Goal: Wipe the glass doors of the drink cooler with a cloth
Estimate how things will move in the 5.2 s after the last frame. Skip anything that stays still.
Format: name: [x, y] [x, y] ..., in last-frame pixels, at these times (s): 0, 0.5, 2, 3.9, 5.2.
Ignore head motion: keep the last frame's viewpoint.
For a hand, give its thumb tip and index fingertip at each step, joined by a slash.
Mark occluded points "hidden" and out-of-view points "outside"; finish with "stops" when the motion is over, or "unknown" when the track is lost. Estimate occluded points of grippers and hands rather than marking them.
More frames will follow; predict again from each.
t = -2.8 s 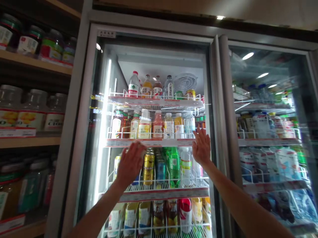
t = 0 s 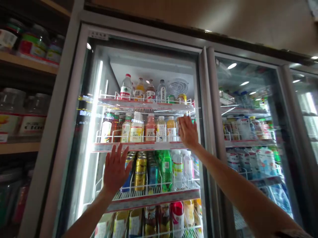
small pale cloth: [181, 122] [175, 125] [178, 148] [137, 118] [129, 124]
right hand: [178, 132]/[175, 122] [173, 137]/[168, 127] [179, 156]/[174, 146] [189, 137]/[189, 126] [189, 137]/[189, 127]

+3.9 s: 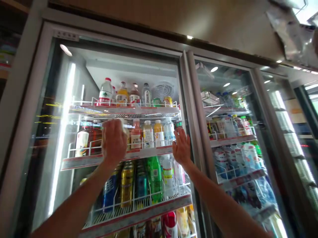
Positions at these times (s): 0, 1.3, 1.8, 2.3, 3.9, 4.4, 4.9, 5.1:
small pale cloth: [115, 126] [106, 133] [96, 142] [61, 144] hidden [66, 147] [110, 147] [123, 147]
left hand: [125, 134]/[121, 120] [114, 144]/[115, 131] [106, 152]/[106, 137] [90, 151]/[80, 135] unknown

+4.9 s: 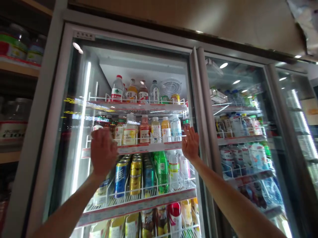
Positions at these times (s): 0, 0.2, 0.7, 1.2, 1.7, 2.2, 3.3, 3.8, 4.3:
small pale cloth: [124, 140] [135, 140] [141, 125] [144, 119] [185, 102] [171, 100] [163, 134] [188, 143] [180, 128]
right hand: [183, 138]/[184, 128] [184, 138]/[184, 129] [184, 138]/[184, 128] [145, 133]/[142, 123] [178, 109]/[178, 99] [165, 112]/[164, 101] [164, 141]/[160, 131] [185, 154]/[184, 143] [168, 143]/[170, 130]

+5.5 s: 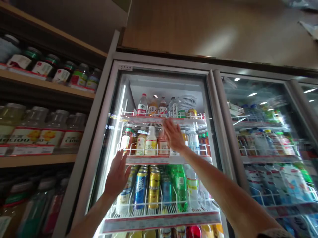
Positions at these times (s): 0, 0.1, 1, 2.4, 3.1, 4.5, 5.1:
small pale cloth: [168, 124] [172, 116] [132, 121] [201, 152] [210, 174] hidden [173, 141]
left hand: [130, 166]/[128, 154] [130, 167]/[127, 154] [105, 186]/[109, 172] [152, 188]/[151, 173] [152, 188]/[151, 174] unknown
right hand: [162, 135]/[158, 124] [165, 127]/[163, 116] [130, 137]/[124, 128] [197, 172]/[193, 160] [209, 183]/[208, 172] [196, 157]/[196, 146] [197, 158]/[196, 147]

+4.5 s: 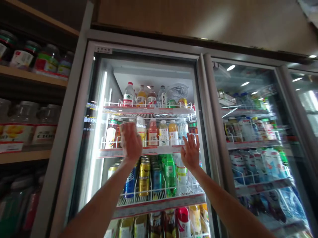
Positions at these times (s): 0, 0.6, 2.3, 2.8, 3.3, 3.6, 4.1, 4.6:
small pale cloth: hidden [158, 131] [108, 124] [112, 121] [121, 120] [118, 125] [99, 136] [122, 142]

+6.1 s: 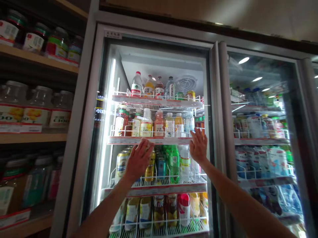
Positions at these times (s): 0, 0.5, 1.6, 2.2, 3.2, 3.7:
small pale cloth: [147, 145] [126, 139] [152, 125] [171, 125] [201, 150] [195, 128]
left hand: [144, 154]/[148, 143] [135, 150]/[134, 138] [151, 134]/[153, 123] [171, 132]/[169, 117] [144, 136]/[136, 122] [141, 154]/[137, 141]
right hand: [190, 140]/[189, 131] [190, 140]/[189, 131] [190, 141]/[189, 131] [177, 134]/[175, 122] [200, 152]/[201, 141] [185, 146]/[184, 134]

